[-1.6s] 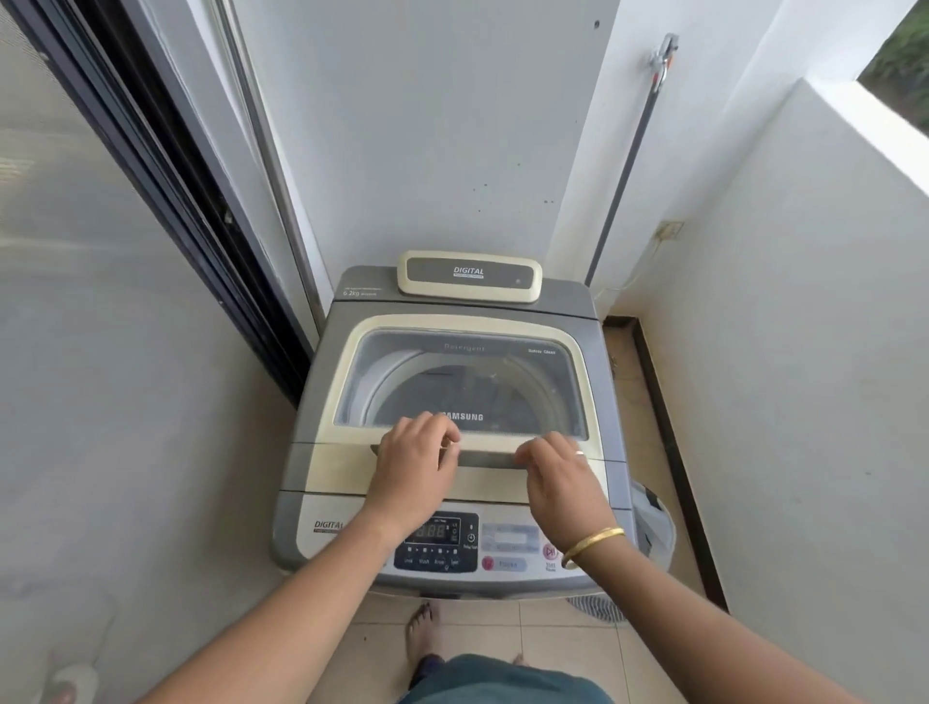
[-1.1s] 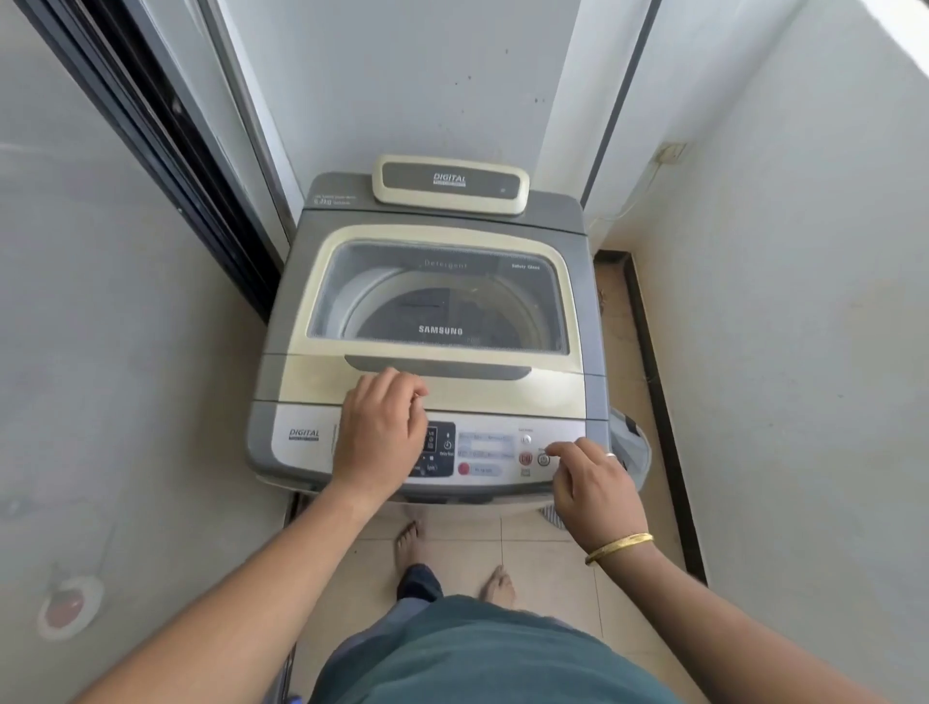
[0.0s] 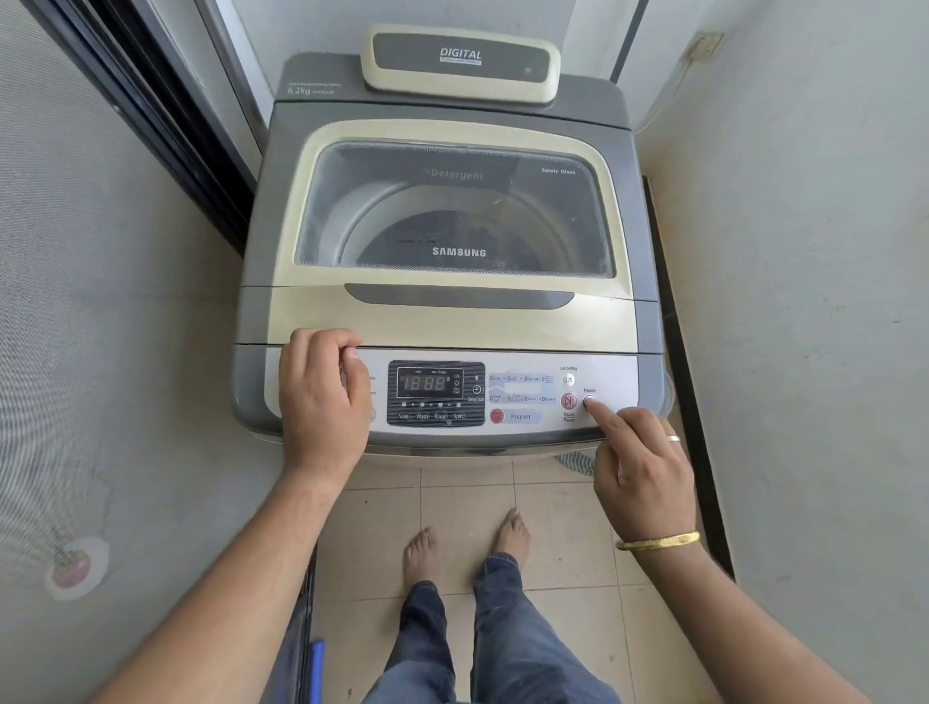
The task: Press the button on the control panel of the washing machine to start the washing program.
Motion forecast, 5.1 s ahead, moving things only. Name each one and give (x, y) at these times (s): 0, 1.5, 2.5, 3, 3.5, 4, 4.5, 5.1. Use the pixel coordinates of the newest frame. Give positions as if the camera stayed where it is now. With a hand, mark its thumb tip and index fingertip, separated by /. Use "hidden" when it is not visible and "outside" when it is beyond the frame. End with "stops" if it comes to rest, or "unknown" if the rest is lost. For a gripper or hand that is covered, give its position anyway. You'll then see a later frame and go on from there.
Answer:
left hand: (339, 353)/(351, 344) (329, 350)/(340, 342) (303, 355)/(316, 345) (301, 351)/(311, 344) (298, 347)/(309, 344) (268, 337)/(303, 353) stops
right hand: (619, 435)/(603, 405) (523, 463)/(503, 415) (526, 461)/(508, 414) (524, 460)/(508, 415) (526, 463)/(508, 418) (464, 480)/(446, 435) (368, 478)/(347, 409) (369, 469)/(354, 410)

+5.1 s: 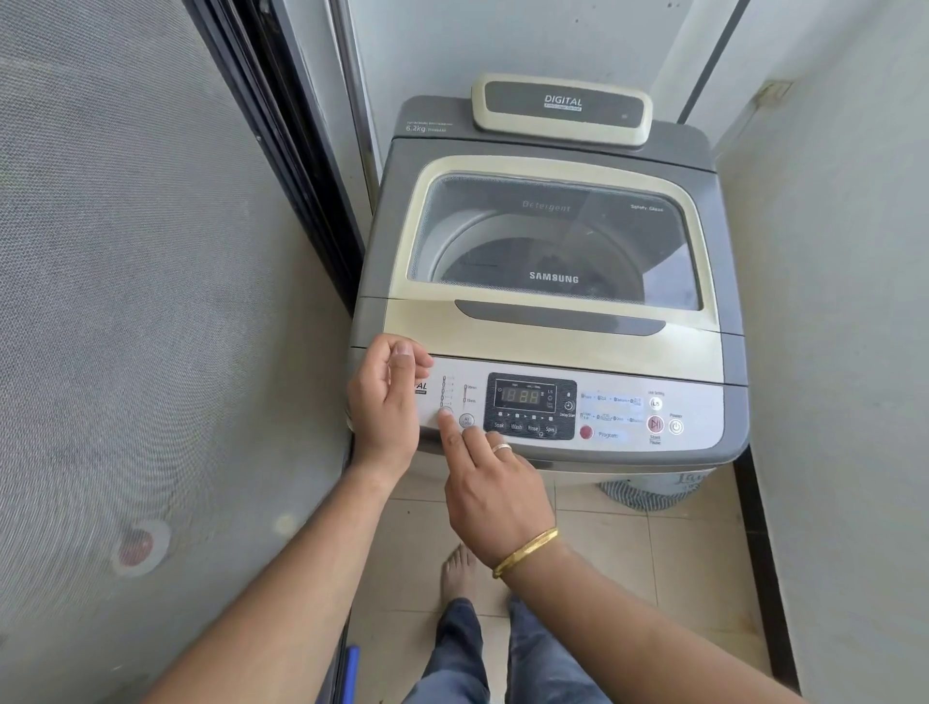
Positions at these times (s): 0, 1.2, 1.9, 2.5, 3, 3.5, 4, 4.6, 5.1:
left hand: (396, 344)/(418, 364) (399, 346)/(419, 366) (402, 347)/(422, 366) (408, 350)/(426, 369) (424, 350)/(433, 370) (427, 346)/(436, 366) (435, 323)/(441, 340) (443, 296)/(443, 298) (443, 298)/(444, 302)
right hand: (466, 471)/(454, 415) (471, 476)/(454, 415) (490, 489)/(472, 424) (647, 488)/(649, 431) (656, 479)/(663, 423) (658, 475)/(664, 427) (660, 475)/(659, 428) (658, 452)/(656, 427) (662, 453)/(656, 432)

